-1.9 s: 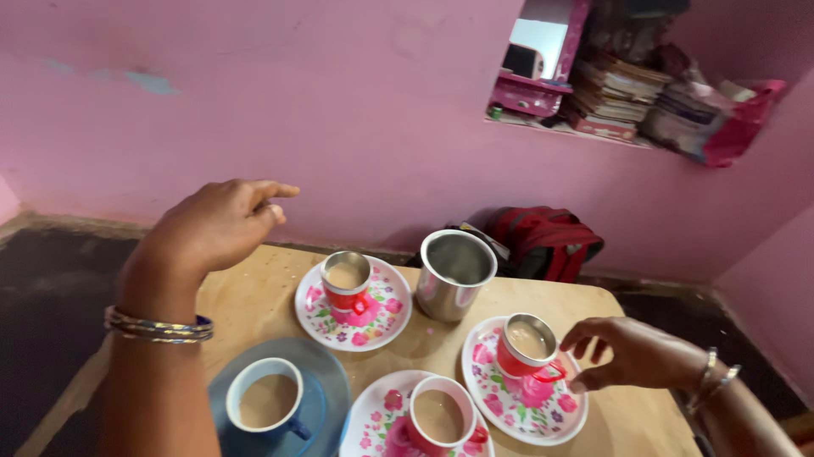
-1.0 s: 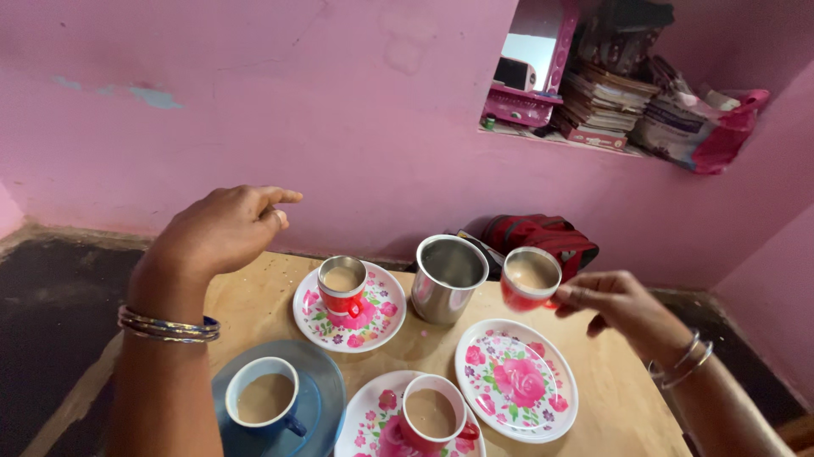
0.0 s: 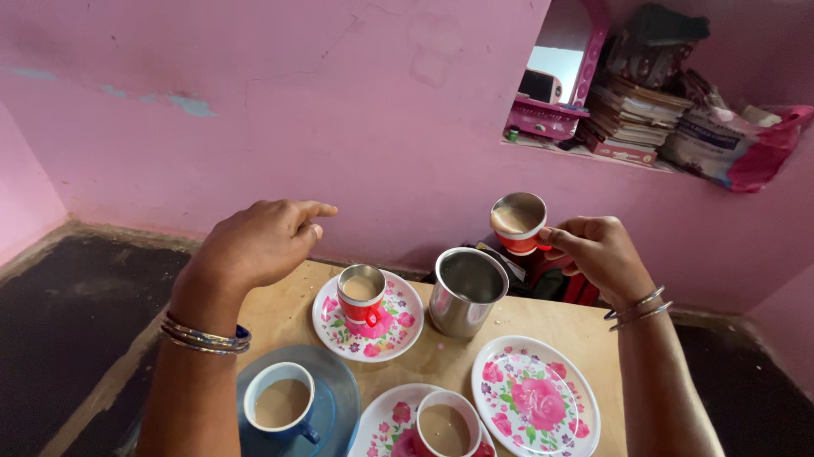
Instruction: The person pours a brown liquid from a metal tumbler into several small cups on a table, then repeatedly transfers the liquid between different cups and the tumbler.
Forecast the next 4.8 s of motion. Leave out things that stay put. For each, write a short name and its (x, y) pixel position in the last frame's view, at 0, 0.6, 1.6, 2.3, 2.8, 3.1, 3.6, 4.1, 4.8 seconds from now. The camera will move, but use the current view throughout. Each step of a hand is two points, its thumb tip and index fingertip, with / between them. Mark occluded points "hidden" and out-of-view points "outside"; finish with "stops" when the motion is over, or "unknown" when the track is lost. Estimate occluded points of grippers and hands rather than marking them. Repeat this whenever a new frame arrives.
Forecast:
red steel-lined cup: (519, 223) (517, 224) (499, 234) (497, 234) (499, 231) (499, 230) (498, 230) (494, 236) (532, 357)
left hand: (313, 228)/(328, 210) (317, 235)/(329, 217) (321, 238)/(332, 218) (323, 238)/(333, 220) (323, 240)/(333, 220) (323, 240)/(331, 220) (322, 240)/(331, 222) (323, 240)/(331, 221) (328, 237)/(336, 218)
right hand: (546, 230)/(541, 235) (544, 234)/(546, 237) (527, 245)/(531, 244) (524, 246)/(531, 242) (524, 246)/(532, 239) (524, 246)/(531, 239) (521, 250)/(529, 243) (523, 255)/(527, 246) (567, 348)/(564, 348)

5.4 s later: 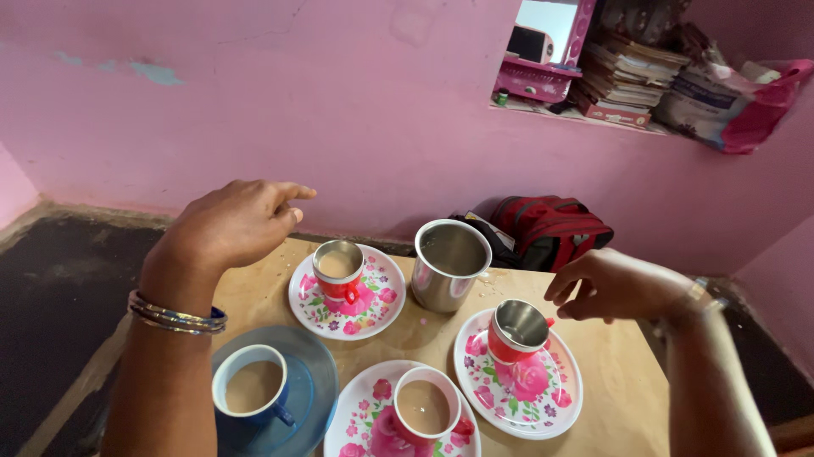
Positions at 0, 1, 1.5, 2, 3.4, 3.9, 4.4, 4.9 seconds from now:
red plastic cup with white interior: (426, 408) (401, 397) (484, 242) (515, 201) (498, 201) stops
right hand: (558, 311)/(549, 296) (448, 389)/(439, 396) (527, 253)/(517, 257) (551, 202)/(546, 205) (528, 209)/(533, 199) stops

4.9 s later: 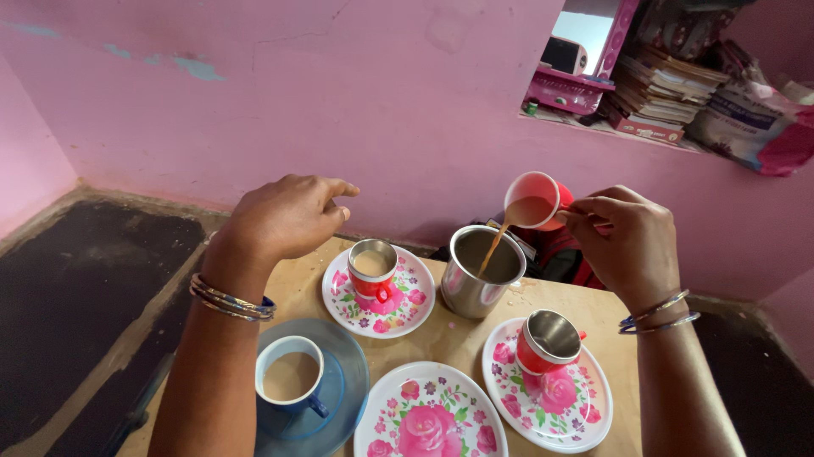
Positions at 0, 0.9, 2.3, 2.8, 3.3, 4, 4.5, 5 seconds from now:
red plastic cup with white interior: (537, 202) (535, 202) (533, 196) (526, 196) (525, 192) (443, 374) (426, 421) (431, 415)
left hand: (341, 211)/(345, 193) (340, 212)/(345, 192) (341, 213)/(346, 193) (343, 212)/(345, 193) (343, 212)/(346, 192) (344, 212)/(350, 191) (341, 211)/(348, 190) (352, 203)/(362, 180)
right hand: (564, 214)/(572, 203) (562, 215)/(569, 204) (557, 216)/(560, 203) (551, 219)/(552, 207) (550, 219)/(547, 211) (488, 353)/(481, 343) (462, 390)/(442, 386) (393, 305)/(413, 300)

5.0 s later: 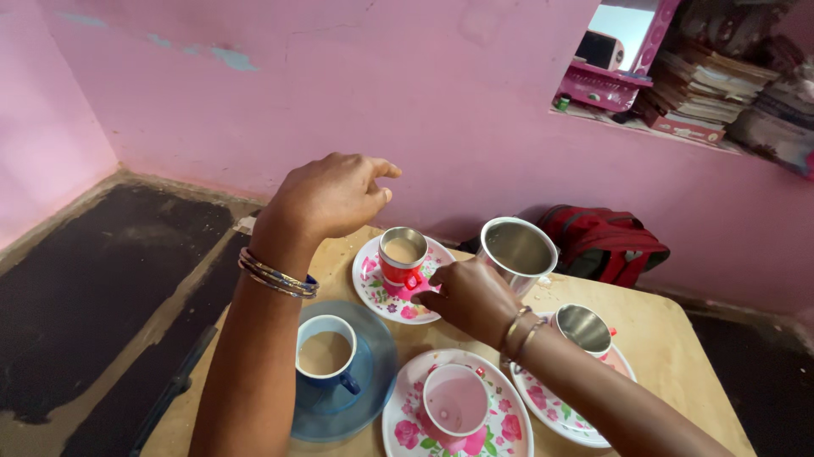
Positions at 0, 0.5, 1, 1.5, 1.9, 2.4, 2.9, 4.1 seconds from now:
red steel-lined cup: (402, 256) (402, 254) (409, 246) (548, 212) (582, 221) (575, 216) (576, 209) (572, 207)
left hand: (383, 194)/(392, 172) (379, 194)/(386, 175) (384, 194)/(393, 173) (441, 222)/(451, 196) (449, 245)/(457, 219) (455, 248)/(460, 223) stops
right hand: (417, 298)/(437, 294) (415, 277)/(425, 287) (434, 261)/(433, 262) (587, 224)/(578, 221) (620, 227)/(619, 223) (605, 225)/(613, 220) (604, 222)/(614, 216) (592, 222)/(600, 215)

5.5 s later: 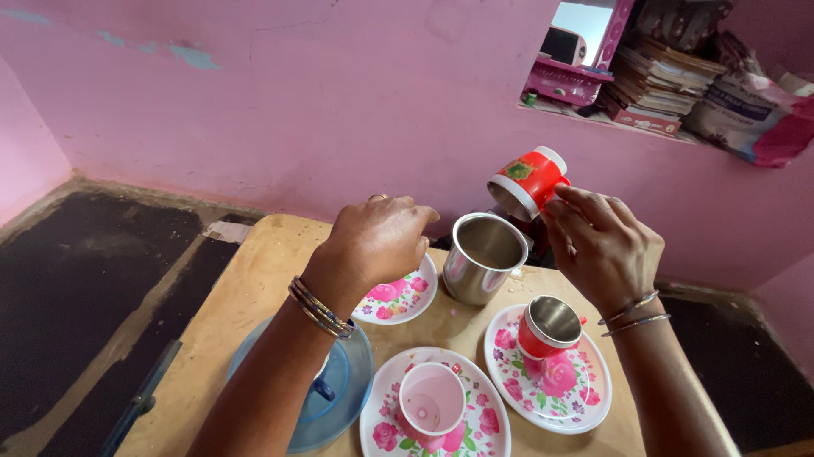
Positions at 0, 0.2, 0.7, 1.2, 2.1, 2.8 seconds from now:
red steel-lined cup: (528, 183) (528, 183) (532, 186) (388, 243) (339, 270) (339, 270)
blue cup with white interior: (320, 371) (320, 371) (320, 371) (320, 371) (320, 371) (385, 285)
left hand: (423, 240)/(428, 217) (421, 239)/(426, 217) (413, 229)/(421, 202) (361, 187)/(371, 158) (367, 199)/(376, 170) (359, 187)/(366, 157)
right hand: (548, 210)/(550, 205) (548, 211)/(549, 203) (568, 202)/(573, 194) (422, 255)/(426, 262) (313, 408)/(344, 373) (430, 295)/(424, 293)

